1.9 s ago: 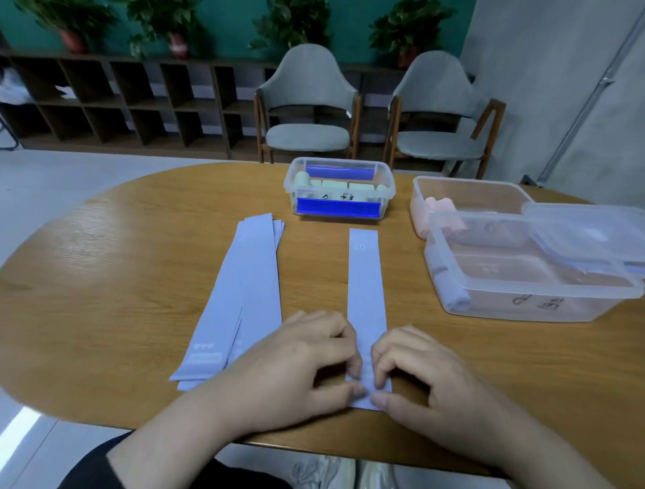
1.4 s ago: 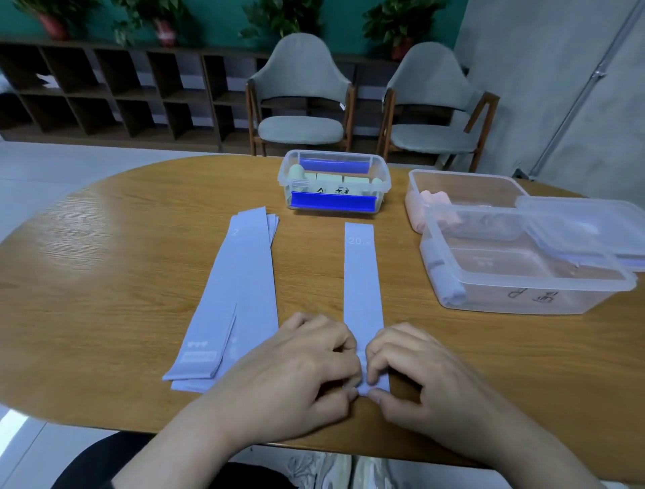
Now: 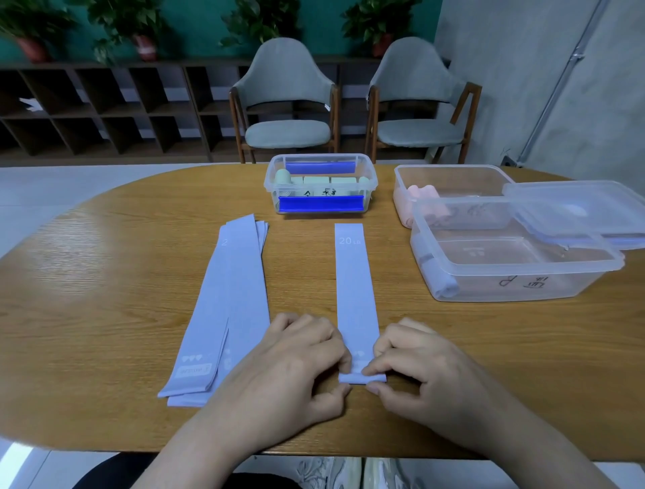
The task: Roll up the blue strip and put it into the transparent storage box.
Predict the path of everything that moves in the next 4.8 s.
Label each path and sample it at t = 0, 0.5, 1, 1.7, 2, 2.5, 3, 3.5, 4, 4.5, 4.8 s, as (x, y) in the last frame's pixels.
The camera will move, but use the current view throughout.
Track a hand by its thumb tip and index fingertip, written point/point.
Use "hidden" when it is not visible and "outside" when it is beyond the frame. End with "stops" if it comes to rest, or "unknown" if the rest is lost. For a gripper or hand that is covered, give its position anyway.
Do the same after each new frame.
left hand: (345, 382)/(344, 373) (348, 368)/(338, 372) (348, 371)/(343, 366) (348, 366)/(344, 359) (345, 356)/(344, 358) (350, 363)/(345, 355) (350, 366)/(347, 353) (348, 362)/(346, 352) (346, 362)/(347, 350) (346, 361)/(345, 349) (347, 357)/(348, 347)
right hand: (371, 382)/(368, 381) (371, 369)/(369, 374) (368, 369)/(364, 371) (370, 365)/(367, 366) (369, 364)/(369, 364) (371, 360)/(366, 360) (371, 364)/(366, 362) (371, 361)/(365, 357) stops

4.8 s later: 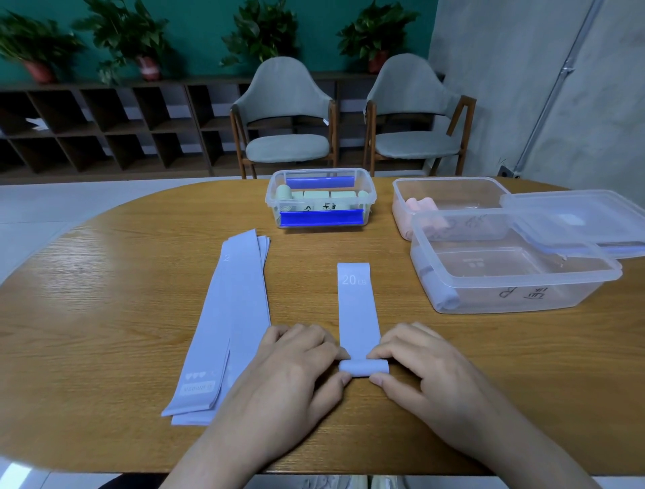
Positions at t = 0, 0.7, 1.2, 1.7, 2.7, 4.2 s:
blue elastic strip: (359, 323) (359, 328) (361, 333) (361, 338) (361, 343) (361, 354)

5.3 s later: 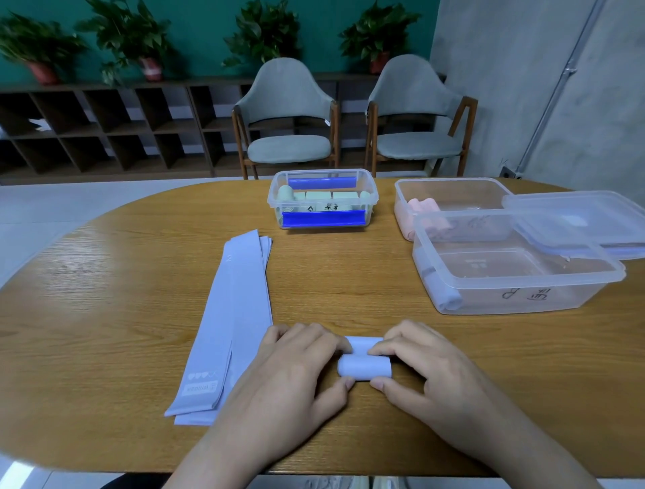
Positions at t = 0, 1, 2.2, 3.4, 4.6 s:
blue elastic strip: (364, 363) (364, 346) (418, 325) (458, 275) (471, 294)
left hand: (354, 376)/(353, 358) (352, 336)/(354, 332) (405, 318)/(410, 295) (449, 275)/(446, 250) (254, 256)/(262, 263)
right hand: (375, 383)/(368, 365) (372, 338)/(361, 334) (418, 333)/(413, 316) (464, 277)/(483, 276) (300, 305)/(305, 317)

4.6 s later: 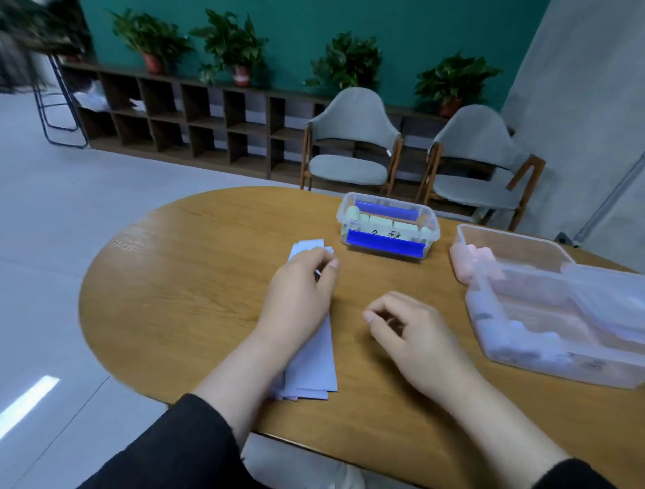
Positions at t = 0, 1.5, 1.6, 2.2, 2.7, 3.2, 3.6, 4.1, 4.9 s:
blue elastic strip: (534, 344) (512, 235) (469, 242) (394, 324) (392, 319) (400, 344) (406, 347) (413, 347) (410, 341)
left hand: (334, 263)/(338, 270) (439, 273)/(448, 286) (419, 248)/(431, 272) (364, 265)/(352, 247) (383, 293)/(384, 278) (374, 302)/(379, 305) (393, 319)/(391, 300) (422, 448)/(412, 433) (415, 418)/(410, 416)
right hand: (366, 315)/(370, 326) (536, 238)/(554, 232) (484, 257)/(500, 241) (442, 320)/(436, 331) (422, 312)/(408, 305) (412, 316)/(406, 300) (408, 324)/(407, 304) (435, 441)/(441, 431) (430, 422)/(428, 425)

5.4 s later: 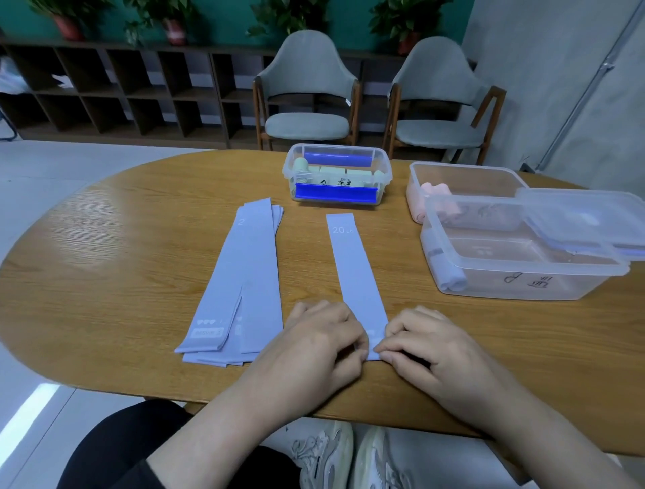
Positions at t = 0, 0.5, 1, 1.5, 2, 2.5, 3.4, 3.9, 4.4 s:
left hand: (367, 350)/(360, 353) (367, 352)/(360, 346) (371, 343)/(361, 345) (372, 343)/(360, 337) (371, 344)/(355, 338) (368, 345)/(360, 336) (367, 340)/(363, 329) stops
right hand: (382, 351)/(378, 355) (381, 349)/(373, 350) (380, 343)/(374, 346) (382, 339)/(377, 344) (378, 340)/(373, 343) (376, 341)/(372, 341) (376, 343)/(376, 338) stops

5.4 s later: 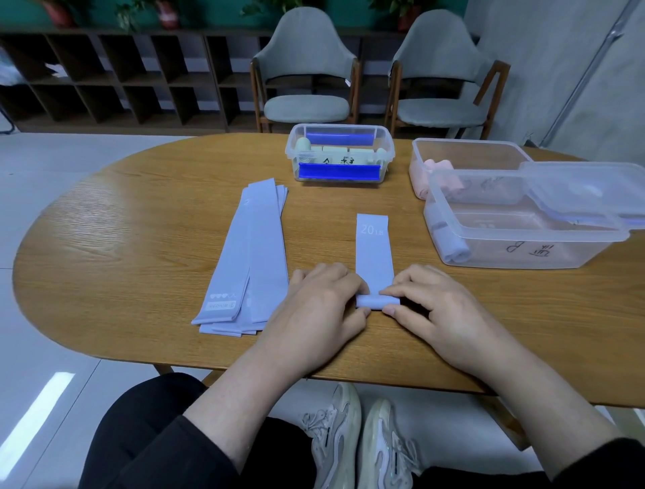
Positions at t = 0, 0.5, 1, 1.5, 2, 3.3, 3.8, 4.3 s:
blue elastic strip: (374, 263) (374, 265) (373, 269) (376, 272) (376, 277) (380, 281) stops

